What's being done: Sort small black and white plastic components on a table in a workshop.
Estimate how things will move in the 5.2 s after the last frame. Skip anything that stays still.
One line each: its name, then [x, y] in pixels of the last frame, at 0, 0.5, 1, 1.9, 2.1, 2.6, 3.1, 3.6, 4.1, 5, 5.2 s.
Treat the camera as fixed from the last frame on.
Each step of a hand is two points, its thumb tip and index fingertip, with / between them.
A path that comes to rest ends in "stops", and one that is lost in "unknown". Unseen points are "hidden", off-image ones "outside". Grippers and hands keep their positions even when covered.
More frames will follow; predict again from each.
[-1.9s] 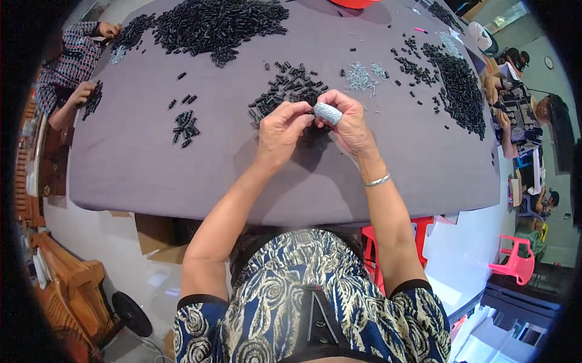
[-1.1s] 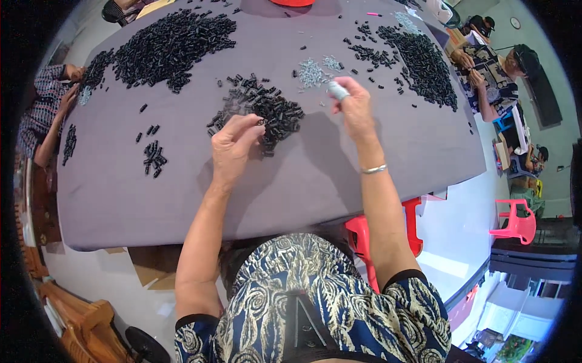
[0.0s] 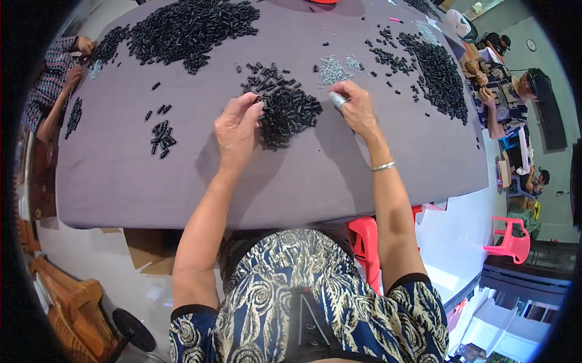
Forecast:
black plastic tube: [258, 100] [270, 107] [270, 106] [282, 111] [284, 112] [285, 115] [283, 112] [288, 114] [235, 119] [173, 131] [173, 130]
short black plastic cap: hidden hidden hidden [292, 107] [289, 109] [289, 113] [287, 112] [296, 113] [241, 117] [176, 128] hidden
left hand: [259, 104]/[259, 97] [272, 112]/[270, 105] [270, 112]/[269, 102] [281, 118]/[281, 111] [282, 119]/[281, 111] [284, 122]/[283, 112] [281, 119]/[281, 110] [287, 120]/[290, 108] [291, 130]/[293, 118] [175, 130]/[172, 123] [211, 117]/[209, 105]
right hand: [333, 95]/[332, 90] [326, 110]/[326, 106] [341, 112]/[340, 106] [295, 104]/[295, 103] [294, 105]/[293, 101] [292, 110]/[292, 107] [289, 106]/[287, 104] [306, 100]/[282, 119] [299, 113]/[284, 130] [355, 78]/[350, 78] [323, 96]/[321, 92]

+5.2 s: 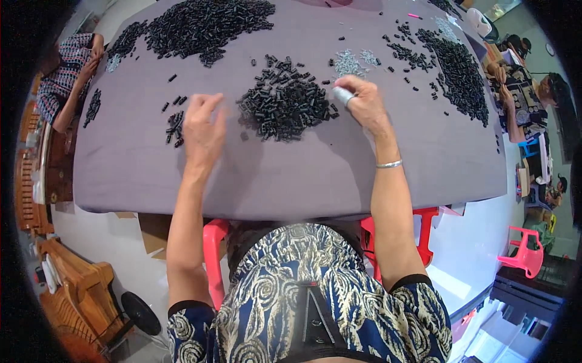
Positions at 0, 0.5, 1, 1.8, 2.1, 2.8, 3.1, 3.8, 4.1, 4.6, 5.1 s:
black plastic tube: hidden hidden [266, 98] [292, 108] [292, 109] [290, 105] [290, 103] [287, 101] [282, 101] [279, 99] [276, 97]
small white plastic pin: hidden hidden hidden hidden hidden [362, 87] [328, 85] [288, 97] hidden hidden hidden
left hand: [223, 108]/[221, 97] [252, 99]/[253, 95] [264, 101]/[263, 97] [289, 114]/[287, 103] [286, 115]/[287, 105] [288, 111]/[289, 102] [288, 109]/[288, 101] [285, 108]/[284, 99] [280, 107]/[281, 99] [276, 106]/[276, 100] [273, 101]/[275, 94]
right hand: [337, 90]/[335, 85] [332, 104]/[321, 96] [332, 91]/[325, 83] [296, 111]/[295, 105] [298, 112]/[296, 107] [369, 90]/[371, 90] [331, 86]/[329, 85] [294, 95]/[292, 94] [290, 96]/[291, 95] [297, 100]/[295, 102] [356, 103]/[350, 99]

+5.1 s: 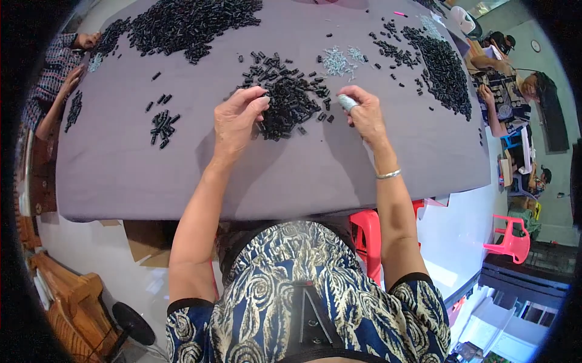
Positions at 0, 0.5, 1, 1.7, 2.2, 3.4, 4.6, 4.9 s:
black plastic tube: [266, 93] [273, 97] [279, 100] [282, 103] [282, 102] [283, 104] [176, 121] hidden
short black plastic cap: hidden [326, 96] [290, 98] [287, 101] [285, 101] hidden [178, 117] hidden
left hand: [264, 98]/[266, 91] [270, 102]/[272, 95] [277, 107]/[280, 97] [279, 108]/[280, 100] [278, 107]/[281, 100] [280, 113]/[282, 100] [174, 126]/[173, 118] [204, 105]/[205, 93]
right hand: [345, 100]/[339, 96] [335, 98]/[332, 92] [294, 99]/[294, 96] [290, 97]/[291, 95] [290, 100]/[291, 96] [289, 91]/[268, 105] [350, 91]/[349, 89] [314, 88]/[311, 80]

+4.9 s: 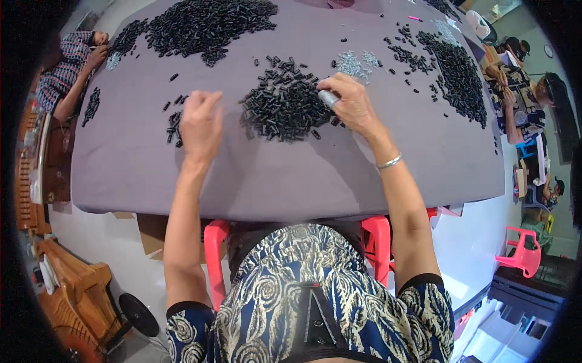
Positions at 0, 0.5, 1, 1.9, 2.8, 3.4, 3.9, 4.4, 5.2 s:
left hand: [219, 107]/[220, 96] [262, 96]/[261, 91] [262, 95]/[262, 91] [279, 92]/[280, 82] [349, 107]/[349, 92] [348, 103]/[348, 82] [350, 109]/[353, 91] [308, 78]/[306, 66] [299, 96]/[306, 112]
right hand: [327, 92]/[324, 85] [318, 97]/[318, 93] [351, 100]/[348, 95] [359, 105]/[358, 105] [361, 105]/[360, 107] [356, 102]/[354, 106] [369, 101]/[371, 99] [370, 102]/[370, 93] [343, 109]/[344, 105]

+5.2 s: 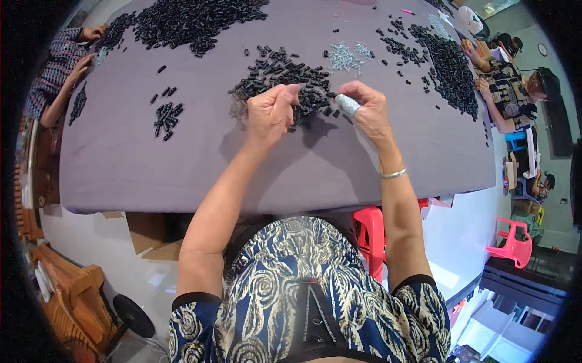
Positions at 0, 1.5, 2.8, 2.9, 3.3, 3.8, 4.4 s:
black plastic tube: [299, 88] [313, 102] [311, 99] [313, 99] [309, 99] [299, 92] [299, 93]
left hand: [293, 85]/[300, 101] [312, 107]/[312, 100] [309, 103]/[312, 95] [309, 104]/[312, 95] [307, 103]/[311, 95] [298, 96]/[298, 88] [298, 97]/[297, 88]
right hand: [337, 100]/[338, 96] [370, 107]/[369, 105] [320, 93]/[321, 93] [321, 94]/[322, 94] [320, 93]/[318, 95] [359, 89]/[354, 86] [335, 113]/[330, 105]

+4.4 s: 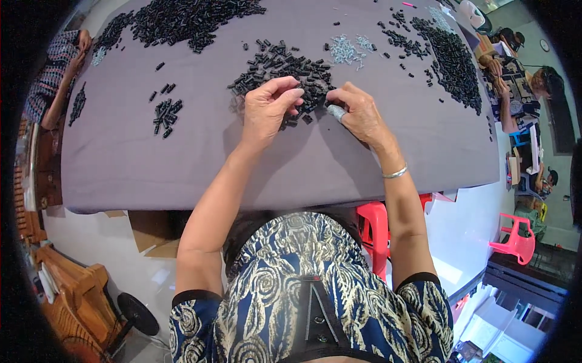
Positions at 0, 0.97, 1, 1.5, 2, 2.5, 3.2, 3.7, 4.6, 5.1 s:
black plastic tube: [299, 86] [301, 89] [301, 89] [304, 90] [306, 91] [307, 90] [308, 90] [301, 89] [315, 96] [278, 98]
short black plastic cap: hidden hidden hidden [334, 95] [331, 93] [314, 84] [311, 88] [304, 87] [320, 95] hidden
left hand: [299, 91]/[297, 82] [302, 93]/[302, 85] [302, 93]/[302, 85] [304, 95]/[305, 88] [306, 98]/[307, 89] [306, 96]/[306, 87] [305, 96]/[306, 89] [299, 93]/[300, 88] [314, 103]/[317, 92] [317, 113]/[321, 102]
right hand: [336, 107]/[332, 98] [356, 100]/[353, 94] [357, 100]/[354, 94] [346, 99]/[340, 92] [334, 103]/[331, 96] [322, 84]/[318, 79] [317, 85]/[314, 82] [310, 87]/[303, 84] [321, 88]/[312, 102] [323, 97]/[320, 116]

